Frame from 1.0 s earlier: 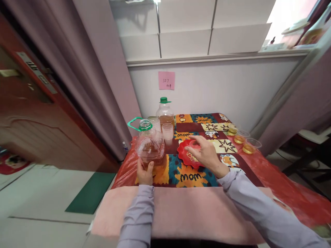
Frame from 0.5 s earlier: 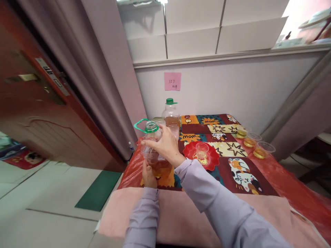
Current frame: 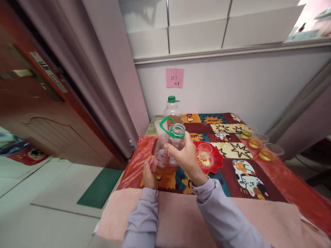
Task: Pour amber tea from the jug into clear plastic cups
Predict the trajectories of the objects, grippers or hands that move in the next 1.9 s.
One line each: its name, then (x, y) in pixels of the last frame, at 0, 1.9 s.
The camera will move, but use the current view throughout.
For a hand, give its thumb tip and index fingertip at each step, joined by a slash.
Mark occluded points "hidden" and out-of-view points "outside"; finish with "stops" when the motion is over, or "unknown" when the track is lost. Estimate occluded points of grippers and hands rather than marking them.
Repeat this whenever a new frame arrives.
clear tea jug with pink label and green handle: (170, 148) (174, 154)
right hand: (164, 144)/(175, 135) (187, 151)/(186, 140)

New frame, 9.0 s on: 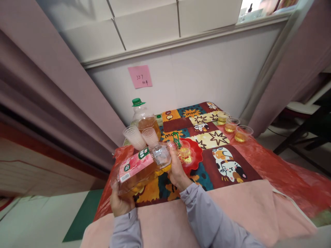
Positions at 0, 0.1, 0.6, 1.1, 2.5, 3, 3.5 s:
left hand: (118, 178)/(119, 165) (118, 177)/(120, 165) (118, 177)/(120, 165) (118, 178)/(120, 165) (109, 184)/(119, 167) (110, 186)/(126, 168) (129, 186)/(124, 172)

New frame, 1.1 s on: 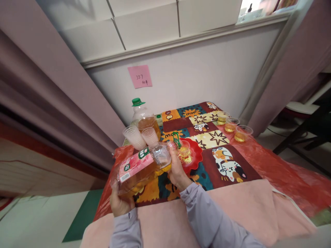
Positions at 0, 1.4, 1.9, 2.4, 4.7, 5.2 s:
clear tea jug with pink label and green handle: (146, 166) (146, 166) (144, 166) (141, 166) (134, 162) (137, 163)
clear plastic cup: (185, 152) (185, 152) (185, 152) (185, 152) (254, 144) (255, 148)
left hand: (118, 178)/(120, 165) (109, 184)/(119, 167) (109, 186)/(126, 167) (129, 186)/(124, 172) (143, 178)/(120, 170) (142, 181)/(119, 173)

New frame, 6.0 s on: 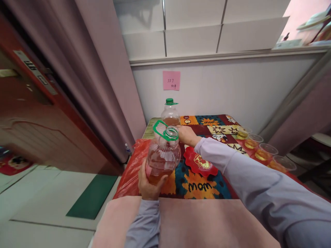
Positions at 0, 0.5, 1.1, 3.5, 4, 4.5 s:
clear tea jug with pink label and green handle: (163, 156) (161, 155) (160, 154) (174, 154) (167, 158) (166, 158)
clear plastic cup: hidden (189, 125) (205, 159) (208, 151) stops
right hand: (174, 133)/(173, 134) (192, 127)/(191, 128) (207, 155)/(202, 152) (187, 144)/(185, 139) (191, 144)/(187, 140) (193, 145)/(187, 142)

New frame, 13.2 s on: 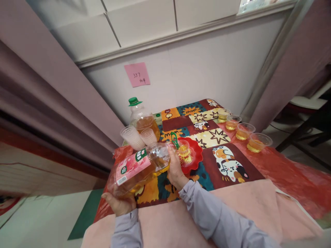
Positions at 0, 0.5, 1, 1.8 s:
clear tea jug with pink label and green handle: (141, 169) (146, 166) (140, 166) (144, 163)
left hand: (99, 196)/(117, 167) (109, 188)/(127, 166) (144, 188)/(122, 174) (147, 184)/(123, 172)

